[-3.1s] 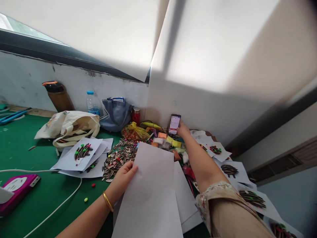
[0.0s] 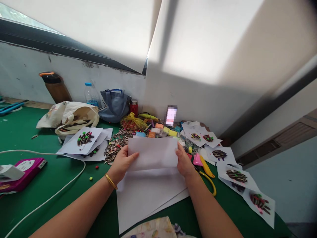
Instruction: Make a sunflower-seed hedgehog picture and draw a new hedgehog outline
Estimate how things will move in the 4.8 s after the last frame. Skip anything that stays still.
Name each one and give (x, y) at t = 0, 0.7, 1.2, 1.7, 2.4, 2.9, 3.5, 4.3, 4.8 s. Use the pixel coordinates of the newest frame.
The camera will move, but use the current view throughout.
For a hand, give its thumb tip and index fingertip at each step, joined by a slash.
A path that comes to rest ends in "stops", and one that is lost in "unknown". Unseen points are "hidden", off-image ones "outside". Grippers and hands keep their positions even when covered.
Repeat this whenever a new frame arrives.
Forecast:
white sheet of paper: (153, 155) (153, 160) stops
left hand: (140, 153)/(137, 146) (139, 151)/(140, 151) (139, 151)/(138, 154) (139, 151)/(139, 153) stops
right hand: (175, 149)/(173, 140) (171, 151)/(168, 148) stops

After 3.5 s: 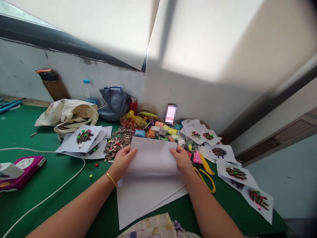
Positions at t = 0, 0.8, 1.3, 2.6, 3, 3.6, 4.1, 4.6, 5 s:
white sheet of paper: (153, 158) (152, 158) (151, 159) (150, 174) (152, 168) (153, 155) (151, 158) stops
left hand: (138, 149)/(138, 151) (138, 149)/(139, 150) (138, 149)/(139, 149) (139, 155)/(137, 160) (130, 145)/(137, 148) (145, 156)/(144, 153) (144, 156)/(144, 152) (141, 153)/(141, 151) (142, 155)/(143, 149)
right hand: (170, 149)/(168, 146) (171, 149)/(168, 145) (170, 150)/(168, 147) (161, 161)/(159, 161) (162, 158)/(163, 159) (163, 152)/(163, 153) (160, 153)/(160, 154) stops

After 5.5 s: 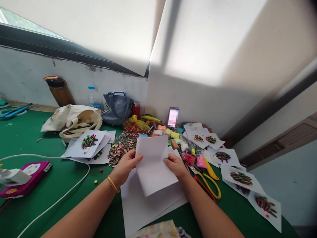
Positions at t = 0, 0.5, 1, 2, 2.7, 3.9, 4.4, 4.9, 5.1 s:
white sheet of paper: (155, 165) (154, 165) (154, 169) (158, 159) (162, 153) (157, 185) (166, 169) (167, 177) (162, 168)
left hand: (144, 155)/(144, 152) (139, 151)/(140, 152) (136, 149)/(136, 153) (147, 159)/(143, 165) (149, 161)/(148, 166) (158, 168)/(158, 175) (144, 162)/(148, 161) (157, 169)/(156, 173) (144, 160)/(144, 163)
right hand: (164, 160)/(162, 161) (164, 160)/(163, 161) (165, 163)/(163, 163) (169, 159)/(169, 162) (174, 156)/(173, 158) (164, 167)/(161, 167) (186, 160)/(182, 166) (181, 168)/(178, 173) (195, 160)/(190, 162)

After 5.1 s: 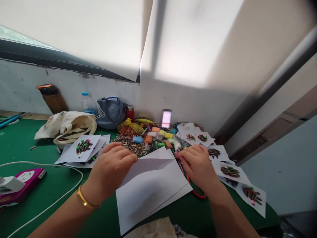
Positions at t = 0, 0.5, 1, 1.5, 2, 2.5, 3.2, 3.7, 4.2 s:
white sheet of paper: (151, 165) (148, 174) (153, 150) (137, 146) (133, 147) (126, 143) (121, 141) stops
yellow utility knife: (201, 166) (201, 166) (201, 166) (200, 162) (200, 150) (167, 145) (164, 154) stops
left hand: (134, 159)/(135, 162) (132, 155)/(131, 158) (153, 162)/(156, 155) (142, 156)/(139, 150) (137, 155)/(134, 149) (131, 151)/(129, 146) (126, 149)/(125, 144) stops
right hand: (182, 157)/(178, 158) (168, 168)/(166, 176) (167, 162)/(163, 157) (199, 164)/(198, 158) (203, 155)/(200, 151) (170, 148)/(169, 149) (166, 158)/(163, 150) stops

